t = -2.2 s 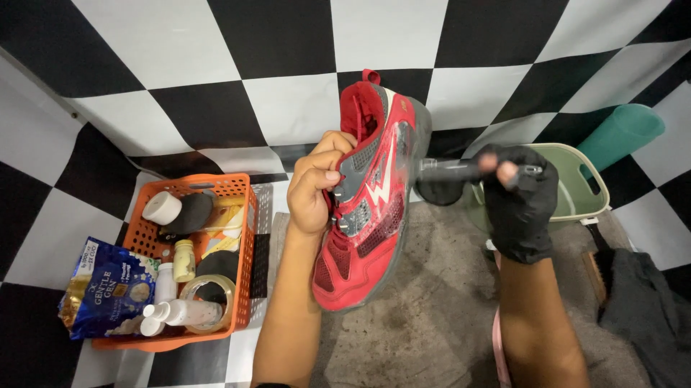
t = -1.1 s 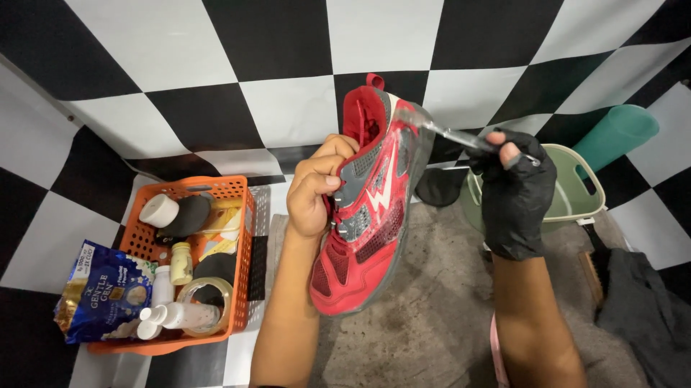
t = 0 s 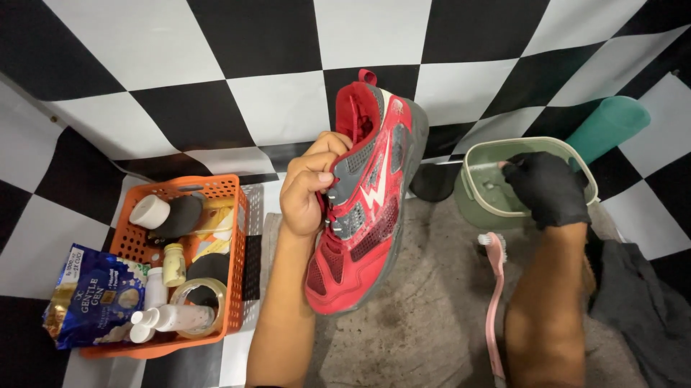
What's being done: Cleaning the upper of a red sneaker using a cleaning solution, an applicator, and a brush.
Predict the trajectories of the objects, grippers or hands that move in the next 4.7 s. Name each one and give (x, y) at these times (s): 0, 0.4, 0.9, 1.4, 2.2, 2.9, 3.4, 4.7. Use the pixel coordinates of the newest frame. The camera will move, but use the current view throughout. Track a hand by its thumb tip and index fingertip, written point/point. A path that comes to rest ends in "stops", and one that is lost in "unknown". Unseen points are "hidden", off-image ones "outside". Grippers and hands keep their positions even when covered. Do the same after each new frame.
clear toothbrush: (507, 178) (517, 167) (549, 161) (450, 185) (440, 205) (430, 207) (440, 182) (442, 195)
red shoelace: (327, 210) (330, 206) (330, 206) (337, 203) stops
right hand: (502, 164)/(508, 173) (519, 148)/(521, 182) (542, 134)/(531, 156) (475, 189)/(467, 171) (443, 199)/(451, 182) (436, 212)/(442, 203) (450, 192)/(456, 181) (458, 184)/(465, 168)

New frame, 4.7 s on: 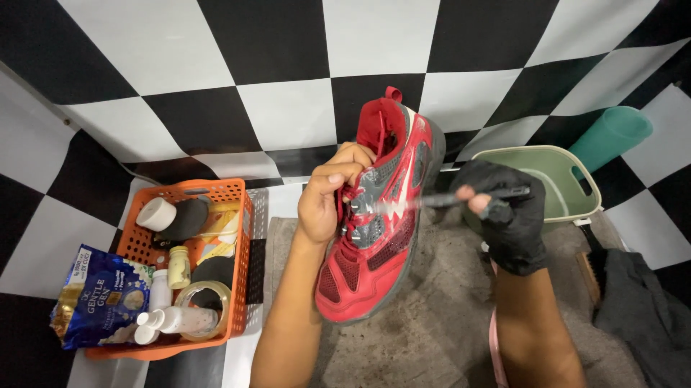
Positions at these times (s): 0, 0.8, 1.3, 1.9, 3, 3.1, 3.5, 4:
clear toothbrush: (448, 200) (452, 185) (458, 199) (465, 178) (462, 174) (451, 194) (461, 169) (529, 152)
right hand: (464, 190)/(471, 175) (473, 188)/(480, 171) (483, 185)/(488, 167) (487, 183)/(492, 162) (488, 186)/(493, 163) (482, 181)/(486, 164) (473, 171)/(481, 169) (558, 150)/(552, 151)

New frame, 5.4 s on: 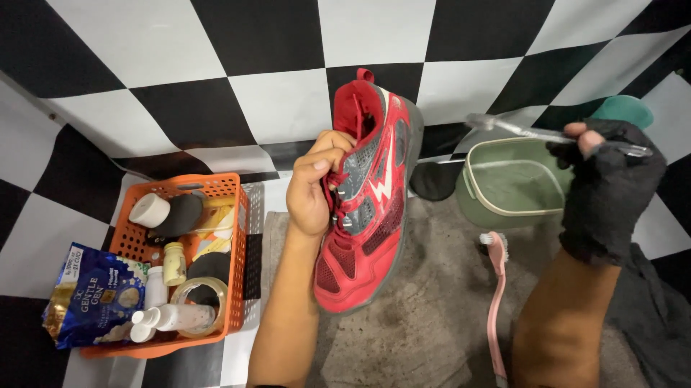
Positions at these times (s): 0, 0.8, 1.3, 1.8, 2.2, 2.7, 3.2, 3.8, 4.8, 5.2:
clear toothbrush: (556, 137) (428, 201) (428, 226) (421, 206) (429, 205) (431, 230) (435, 224) (443, 209) (452, 187) (444, 159)
red shoelace: (336, 197) (338, 195) (340, 196) (338, 195) (337, 193) (338, 195) (338, 193) (328, 195) (319, 198) (319, 198)
left hand: (321, 160)/(335, 185) (332, 161)/(328, 187) (333, 161)/(329, 186) (331, 161)/(329, 186) (328, 159)/(326, 186) (329, 161)/(329, 185) (329, 161)/(329, 185) (311, 158)/(322, 187) (291, 164)/(316, 190) (290, 165)/(316, 191)
right hand: (584, 133)/(577, 137) (435, 217)/(437, 204) (421, 232)/(433, 218) (425, 207)/(430, 202) (434, 228)/(439, 219) (428, 209)/(431, 204) (461, 201)/(454, 202) (481, 174)/(477, 163) (489, 156)/(485, 150) (471, 155)/(469, 142)

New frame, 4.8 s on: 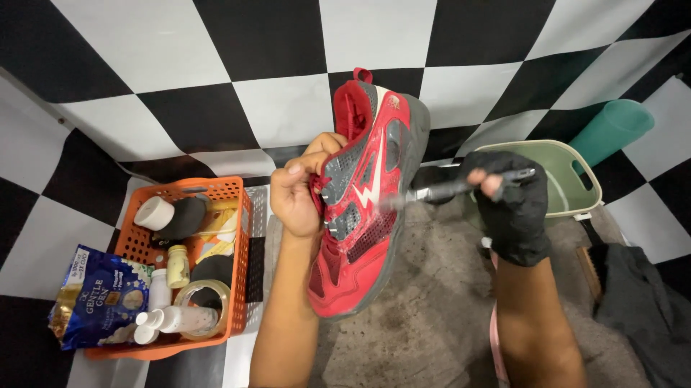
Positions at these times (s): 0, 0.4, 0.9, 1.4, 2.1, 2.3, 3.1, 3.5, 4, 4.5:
clear toothbrush: (453, 190) (446, 163) (456, 181) (461, 169) (462, 170) (464, 174) (562, 137) (545, 160) (526, 186) (523, 182)
red shoelace: (322, 200) (322, 200) (327, 201) (326, 201) (314, 198) (310, 198) (319, 200) (331, 200) (334, 202) (335, 204)
left hand: (294, 167)/(319, 193) (293, 168)/(318, 194) (303, 172)/(325, 198) (303, 172)/(323, 196) (285, 166)/(311, 190) (281, 169)/(309, 193) (298, 166)/(321, 191) (314, 167)/(328, 190) stops
right hand: (490, 160)/(487, 154) (472, 159)/(470, 146) (471, 160)/(466, 162) (485, 165)/(474, 173) (491, 167)/(480, 176) (490, 170)/(481, 179) (593, 137)/(572, 144) (536, 165)/(537, 177) (536, 174)/(537, 192) (522, 180)/(528, 191)

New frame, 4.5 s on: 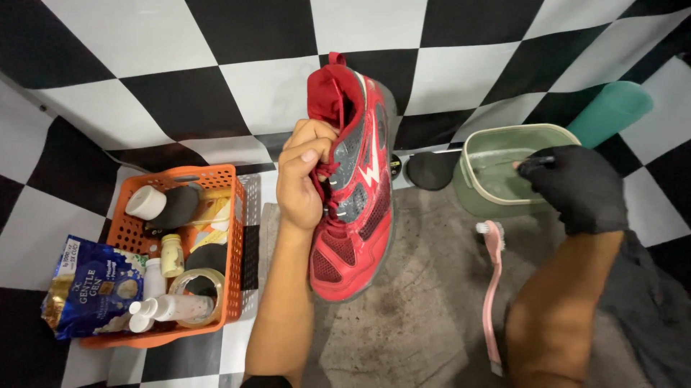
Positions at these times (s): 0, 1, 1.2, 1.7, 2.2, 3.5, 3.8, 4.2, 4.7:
red and grey sneaker: (351, 185) (359, 319) stops
clear toothbrush: (516, 164) (534, 322) (535, 349) stops
red shoelace: (326, 188) (359, 315) (354, 306) (354, 292) (358, 310) (365, 333) (359, 319) (360, 309) (358, 326)
left hand: (307, 152)/(320, 172) (352, 295)/(363, 299) (325, 293)/(345, 275) (330, 299)/(344, 271) (341, 300)/(336, 277) (312, 365)/(313, 371) (263, 351)/(265, 361) (213, 358)/(216, 365) outside
right hand: (517, 163)/(523, 175) (529, 338)/(543, 312) (523, 338)/(535, 312) (359, 265)/(367, 246) (393, 254)/(378, 233) (430, 308)/(431, 320) (445, 283)/(444, 293) (521, 267)/(512, 273) (616, 332)/(591, 321)

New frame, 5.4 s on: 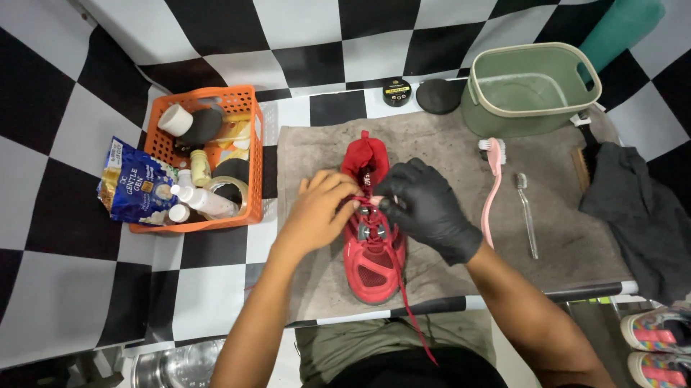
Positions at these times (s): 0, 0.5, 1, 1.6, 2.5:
red shoelace: (368, 203) (368, 207) (378, 191) (383, 189) (366, 191)
left hand: (355, 204)/(358, 199) (358, 214)/(359, 196) (367, 213)/(357, 198) (360, 223)/(361, 209) (350, 211)/(333, 216)
right hand: (376, 204)/(378, 197) (370, 217)/(365, 198) (421, 140)/(414, 141) (469, 164)/(480, 129) (405, 175)/(402, 154)

